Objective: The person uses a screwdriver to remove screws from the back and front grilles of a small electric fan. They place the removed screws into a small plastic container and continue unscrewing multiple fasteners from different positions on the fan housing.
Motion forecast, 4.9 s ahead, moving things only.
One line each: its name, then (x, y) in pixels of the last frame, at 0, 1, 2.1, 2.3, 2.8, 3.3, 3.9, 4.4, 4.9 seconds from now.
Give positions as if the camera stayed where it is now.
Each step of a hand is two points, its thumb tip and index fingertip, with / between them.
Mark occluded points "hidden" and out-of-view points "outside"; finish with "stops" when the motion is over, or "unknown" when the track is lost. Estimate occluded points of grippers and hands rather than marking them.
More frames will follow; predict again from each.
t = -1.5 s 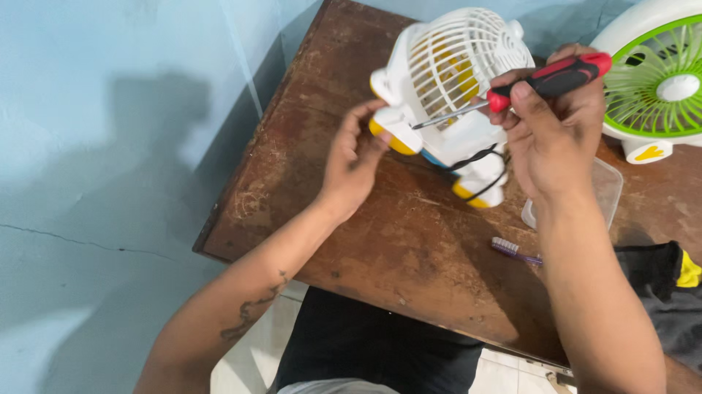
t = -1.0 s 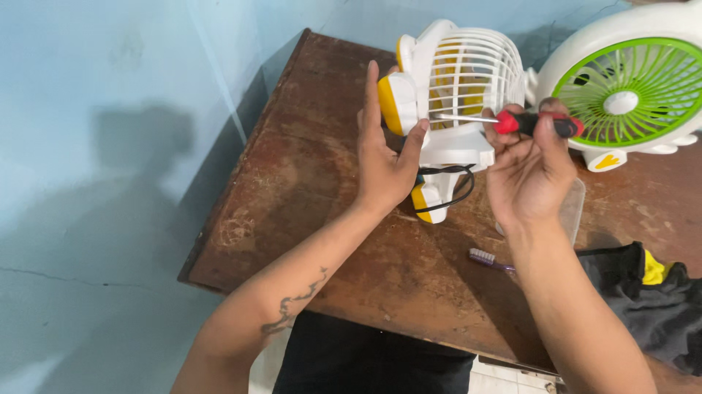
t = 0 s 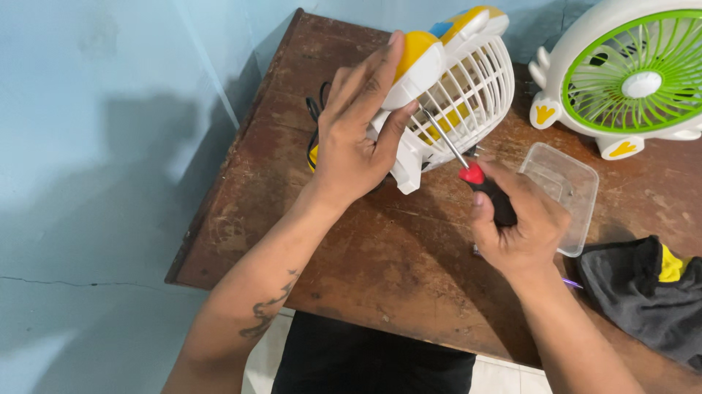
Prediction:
white, yellow and blue small fan: (428, 98) (426, 95) (414, 90) stops
red and black screwdriver: (472, 173) (477, 171) (456, 187) (453, 188) (465, 181) (453, 190) (458, 186) (453, 193) (454, 186)
left hand: (410, 105)/(392, 51) (424, 132)/(407, 77) (440, 141)/(405, 87) (442, 145)/(410, 90) (450, 153)/(412, 94) (439, 151)/(411, 97) (440, 142)/(406, 95) stops
right hand: (479, 190)/(490, 168) (481, 184)/(492, 167) (450, 195)/(468, 186) (454, 197)/(457, 189) (458, 185)/(482, 173) (454, 201)/(451, 190) (452, 193)/(471, 180) (454, 196)/(449, 198) (448, 196)/(462, 182)

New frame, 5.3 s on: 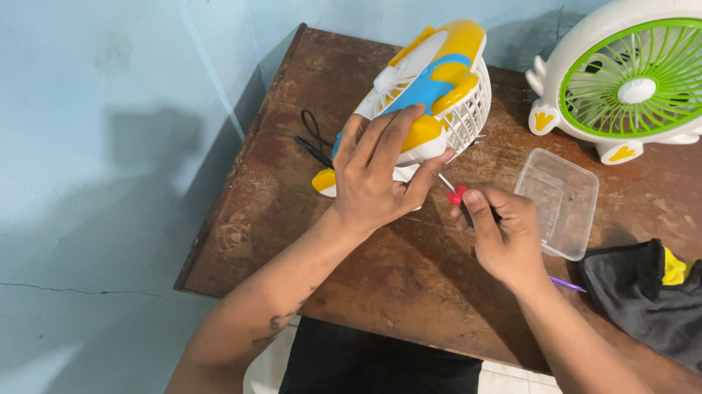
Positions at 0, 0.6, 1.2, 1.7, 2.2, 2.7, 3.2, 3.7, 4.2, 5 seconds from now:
white, yellow and blue small fan: (419, 101) (419, 100) (417, 108) (418, 103) (419, 108) (428, 106) (432, 113) (427, 104) (440, 109) (443, 113)
left hand: (444, 155)/(414, 110) (443, 155)/(410, 109) (448, 163)/(418, 119) (441, 158)/(408, 117) (436, 160)/(406, 119) (425, 160)/(416, 111) (427, 158)/(415, 105) (426, 154)/(402, 94) (421, 150)/(405, 100) (427, 156)/(412, 103)
right hand: (466, 192)/(452, 199) (458, 201)/(479, 187) (465, 207)/(465, 198) (458, 199)/(477, 183) (459, 204)/(451, 208) (456, 196)/(480, 188) (461, 203)/(450, 203) (459, 191)/(479, 174) (469, 200)/(471, 186) (472, 198)/(458, 199)

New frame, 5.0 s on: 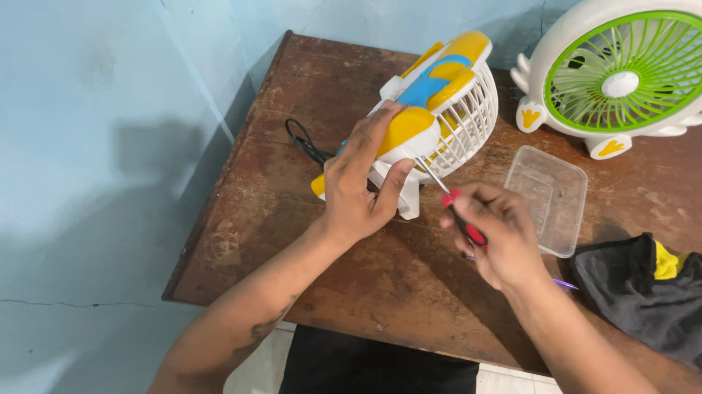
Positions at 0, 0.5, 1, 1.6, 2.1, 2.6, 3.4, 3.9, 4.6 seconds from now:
red and black screwdriver: (452, 198) (452, 193) (451, 201) (546, 179) (542, 188) (544, 191) (439, 190) (452, 194) (455, 198)
left hand: (409, 158)/(390, 105) (407, 151)/(385, 100) (407, 153)/(387, 101) (428, 172)/(418, 123) (446, 182)/(449, 152) (443, 185)/(452, 151) (403, 150)/(375, 88) (408, 155)/(383, 88) (403, 147)/(391, 99)
right hand: (458, 197)/(445, 199) (452, 197)/(468, 193) (466, 197)/(465, 204) (474, 187)/(518, 184) (461, 190)/(508, 197) (463, 193)/(510, 200) (441, 201)/(454, 184) (454, 201)/(469, 193) (457, 207)/(472, 195)

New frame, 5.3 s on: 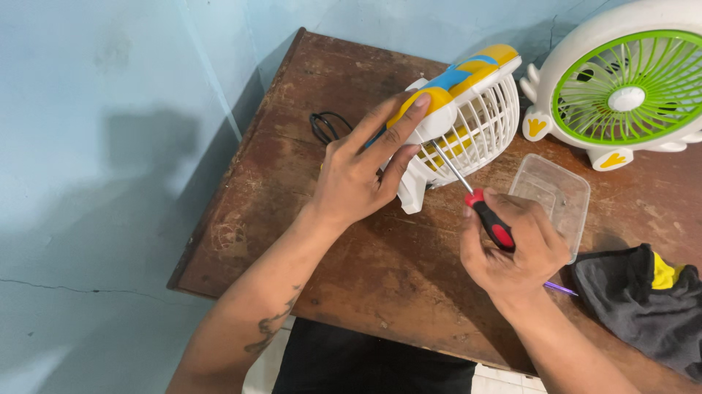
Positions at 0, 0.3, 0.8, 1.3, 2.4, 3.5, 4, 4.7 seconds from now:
white, yellow and blue small fan: (439, 123) (443, 119) (442, 118) (441, 118) (426, 116) (393, 92) (384, 111) (413, 113)
red and black screwdriver: (475, 198) (474, 194) (467, 194) (464, 199) (449, 202) (517, 183) (525, 183) (636, 176)
left hand: (418, 148)/(423, 108) (426, 157)/(431, 117) (420, 157)/(431, 118) (421, 144)/(423, 98) (416, 150)/(424, 113) (344, 57)/(310, 43) (328, 137)/(316, 120) (562, 232)/(579, 228)
right hand: (475, 205)/(490, 196) (474, 198)/(483, 193) (467, 205)/(474, 195) (461, 201)/(478, 192) (449, 208)/(454, 200) (486, 201)/(514, 202) (507, 196)/(522, 190) (638, 191)/(662, 180)

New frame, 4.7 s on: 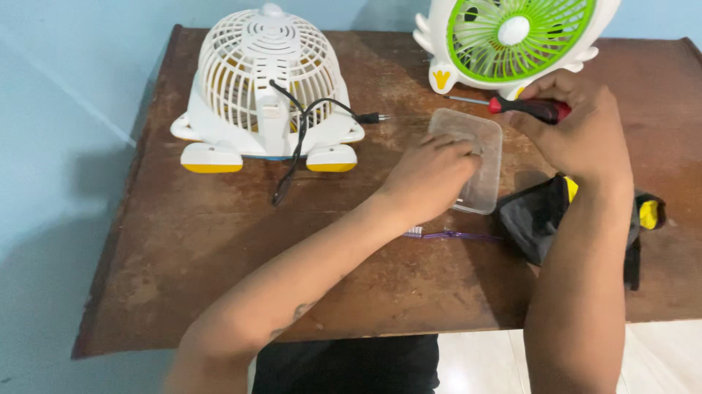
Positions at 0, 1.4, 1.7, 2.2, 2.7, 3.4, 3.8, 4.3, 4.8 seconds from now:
white, yellow and blue small fan: (269, 90) (269, 90) (245, 94) (241, 100) (240, 106) stops
red and black screwdriver: (505, 105) (424, 144) (353, 157) (346, 168) (375, 148) (320, 137) (296, 152) (314, 152) (297, 157)
left hand: (455, 175)/(469, 168) (321, 146)/(327, 140) (308, 156)/(308, 150) (305, 182)/(303, 182) (293, 193)/(296, 186) (299, 191)/(308, 182) (300, 190)/(306, 176) stops
right hand: (509, 119)/(526, 104) (391, 141)/(410, 150) (331, 171)/(332, 150) (335, 186)/(330, 167) (346, 153)/(361, 140) (302, 146)/(320, 116) (282, 169)/(274, 132) (300, 137)/(319, 125) (298, 157)/(287, 136)

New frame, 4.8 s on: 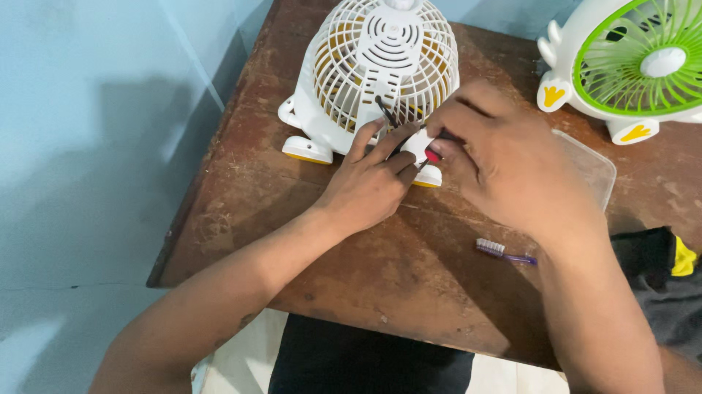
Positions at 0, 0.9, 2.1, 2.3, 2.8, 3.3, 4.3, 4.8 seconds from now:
red and black screwdriver: (435, 153) (448, 150) (444, 152) (442, 150) (440, 154) (438, 158) (450, 148) (434, 153)
right hand: (435, 153)/(434, 129) (425, 143)/(455, 128) (442, 143)/(476, 135) (431, 132)/(442, 97) (441, 156)/(448, 130) (447, 168)/(429, 140) (426, 157)/(452, 128) (445, 164)/(429, 129)

